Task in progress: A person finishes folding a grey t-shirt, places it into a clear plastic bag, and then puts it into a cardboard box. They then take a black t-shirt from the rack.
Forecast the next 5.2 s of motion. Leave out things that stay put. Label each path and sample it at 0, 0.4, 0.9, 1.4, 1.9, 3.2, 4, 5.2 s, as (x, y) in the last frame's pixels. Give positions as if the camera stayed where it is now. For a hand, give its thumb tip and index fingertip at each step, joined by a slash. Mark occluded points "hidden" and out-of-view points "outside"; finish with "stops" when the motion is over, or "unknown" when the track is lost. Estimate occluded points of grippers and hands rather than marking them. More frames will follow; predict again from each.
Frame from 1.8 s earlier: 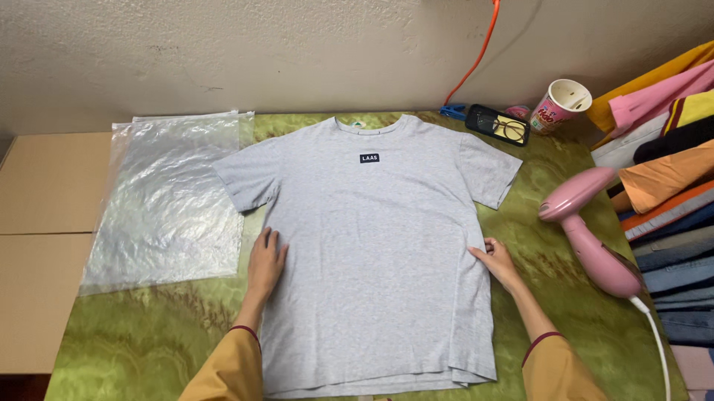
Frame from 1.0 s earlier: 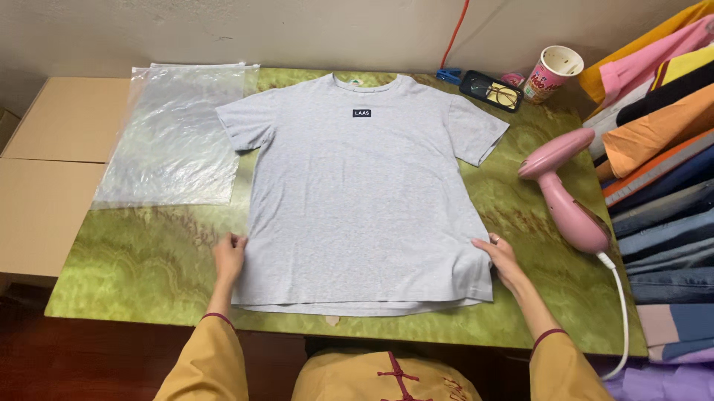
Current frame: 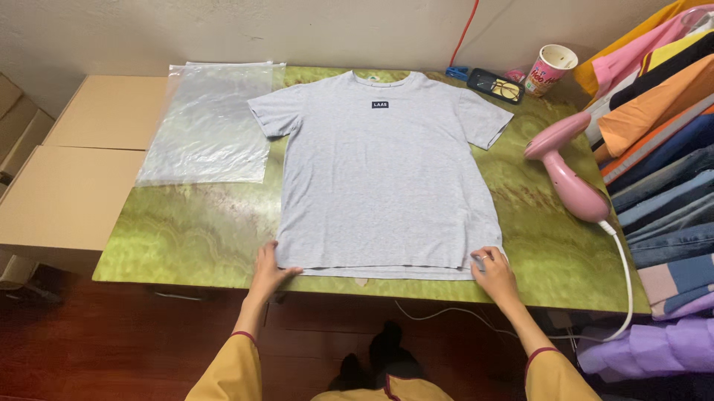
grey t-shirt: (384, 169) (384, 168) (382, 170) (383, 169) (383, 170) (380, 175) (382, 181) (383, 184)
left hand: (301, 274)/(276, 244) (290, 268)/(274, 247) (276, 264)/(260, 248) (263, 260)/(262, 256) (265, 245)/(260, 244) (261, 268)/(267, 250) (283, 236)/(281, 231) (336, 212)/(327, 198)
right hand: (473, 267)/(473, 256) (487, 263)/(487, 256) (500, 266)/(504, 257) (509, 265)/(509, 254) (508, 256)/(506, 240) (494, 284)/(495, 262) (506, 279)/(501, 270) (447, 221)/(456, 203)

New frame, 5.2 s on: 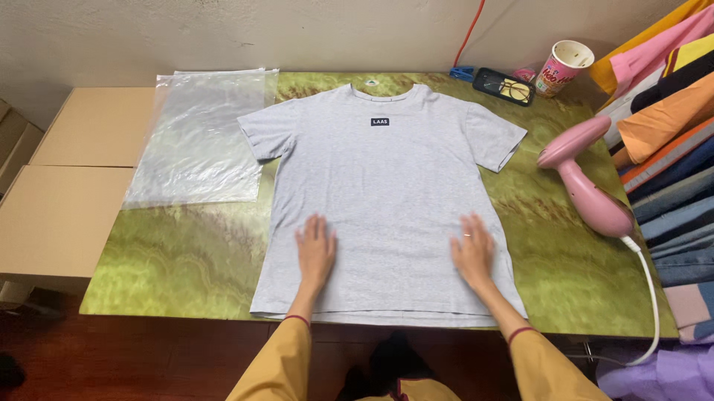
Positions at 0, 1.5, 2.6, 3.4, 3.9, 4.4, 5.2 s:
left hand: (334, 233)/(323, 218) (350, 181)/(344, 163) (340, 134)/(333, 122) (334, 113)/(322, 106) (335, 107)/(328, 97) (356, 151)/(349, 137) (338, 167)/(323, 154)
right hand: (453, 239)/(462, 220) (407, 180)/(414, 161) (410, 136)/(418, 120) (443, 115)/(459, 107) (424, 104)/(439, 95) (385, 155)/(389, 137) (394, 181)/(402, 161)

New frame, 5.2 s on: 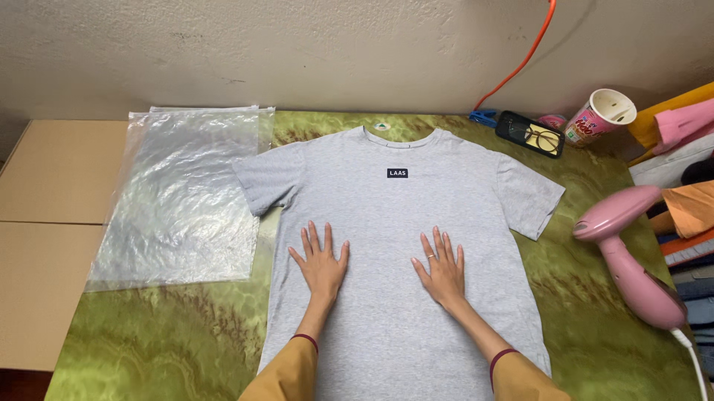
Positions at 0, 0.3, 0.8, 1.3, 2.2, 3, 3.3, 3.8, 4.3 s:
left hand: (347, 244)/(328, 225) (346, 226)/(328, 208) (347, 241)/(324, 224) (382, 273)/(365, 251) (388, 301)/(373, 276) (414, 313)/(399, 289) (415, 315)/(400, 289) (412, 312)/(397, 287) (432, 335)/(421, 310)
right hand: (413, 262)/(421, 236) (410, 242)/(418, 219) (434, 248)/(445, 226) (392, 279)/(397, 254) (408, 306)/(418, 280) (417, 319)/(421, 294) (505, 320)/(524, 299) (459, 298)/(469, 271) (436, 345)/(440, 317)

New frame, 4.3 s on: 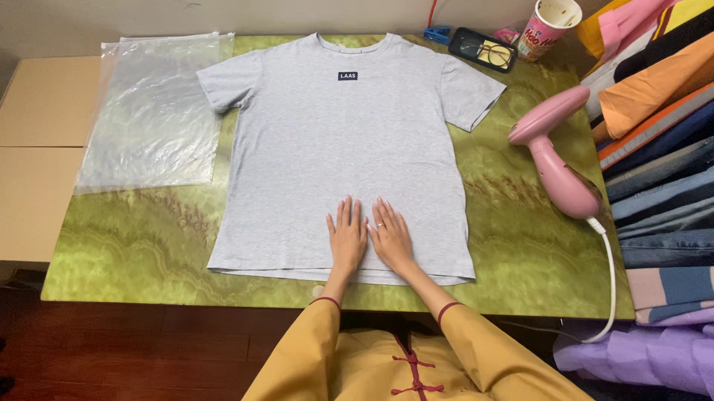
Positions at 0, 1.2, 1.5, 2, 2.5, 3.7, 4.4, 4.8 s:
left hand: (366, 221)/(358, 202) (333, 204)/(325, 185) (276, 179)/(266, 163) (315, 139)/(312, 123) (274, 123)/(264, 110) (275, 125)/(264, 111) (273, 180)/(265, 165) (275, 195)/(271, 183)
right hand: (368, 228)/(373, 205) (359, 201)/(358, 181) (390, 184)/(399, 163) (349, 151)/(354, 131) (410, 133)/(422, 117) (416, 180)/(424, 159) (502, 228)/(509, 213) (533, 228)/(541, 212)

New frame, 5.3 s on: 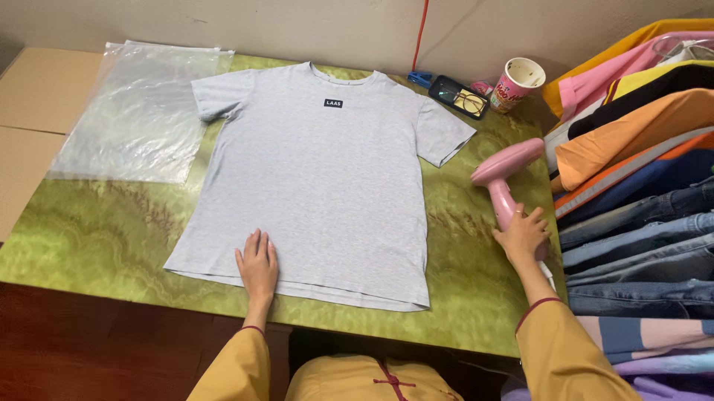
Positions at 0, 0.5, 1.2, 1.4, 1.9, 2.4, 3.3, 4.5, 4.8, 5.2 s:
pink handheld garment steamer: (508, 200) (510, 205) (482, 301) (455, 332) (423, 349) (417, 312) (423, 276) (404, 207) (393, 165) (391, 157)
left hand: (270, 246)/(267, 233) (279, 249)/(270, 235) (313, 270)/(309, 250) (326, 285)/(326, 263) (375, 298)/(361, 256) (386, 281)/(362, 240) (395, 280)/(368, 238) (364, 197)/(347, 174) (361, 187)/(345, 165) (346, 159)/(343, 145)
right hand: (495, 233)/(523, 206) (496, 225)/(523, 213) (466, 320)/(488, 304) (442, 352)/(455, 341) (418, 372)/(423, 361) (409, 330)/(414, 320) (415, 294)/(421, 285) (398, 220)/(404, 218) (387, 176)/(395, 178) (385, 169)/(392, 171)

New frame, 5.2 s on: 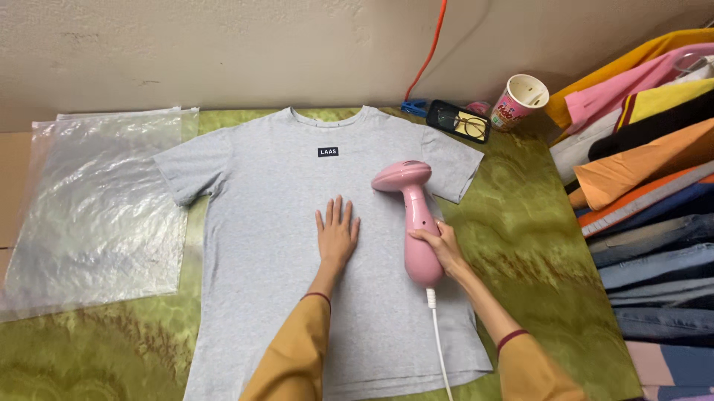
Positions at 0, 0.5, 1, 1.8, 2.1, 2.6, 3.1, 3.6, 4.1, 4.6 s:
pink handheld garment steamer: (416, 218) (415, 209) (397, 154) (407, 167) (406, 153) (380, 168) (381, 191) (421, 193) (407, 211) (413, 220)
left hand: (358, 220)/(351, 203) (351, 189)/(343, 174) (350, 188)/(343, 172) (350, 187)/(343, 171) (350, 186)/(343, 170) (349, 184)/(341, 169) (344, 188)/(340, 171) (350, 189)/(339, 173) (345, 190)/(338, 174) (353, 172)/(352, 160)
right hand: (412, 234)/(417, 230) (412, 226)/(417, 223) (389, 163)/(396, 165) (399, 174)/(406, 178) (396, 163)/(404, 166) (376, 180)/(382, 178) (376, 207)/(381, 198) (414, 208)/(419, 206) (406, 226)/(409, 220) (413, 237)/(414, 227)

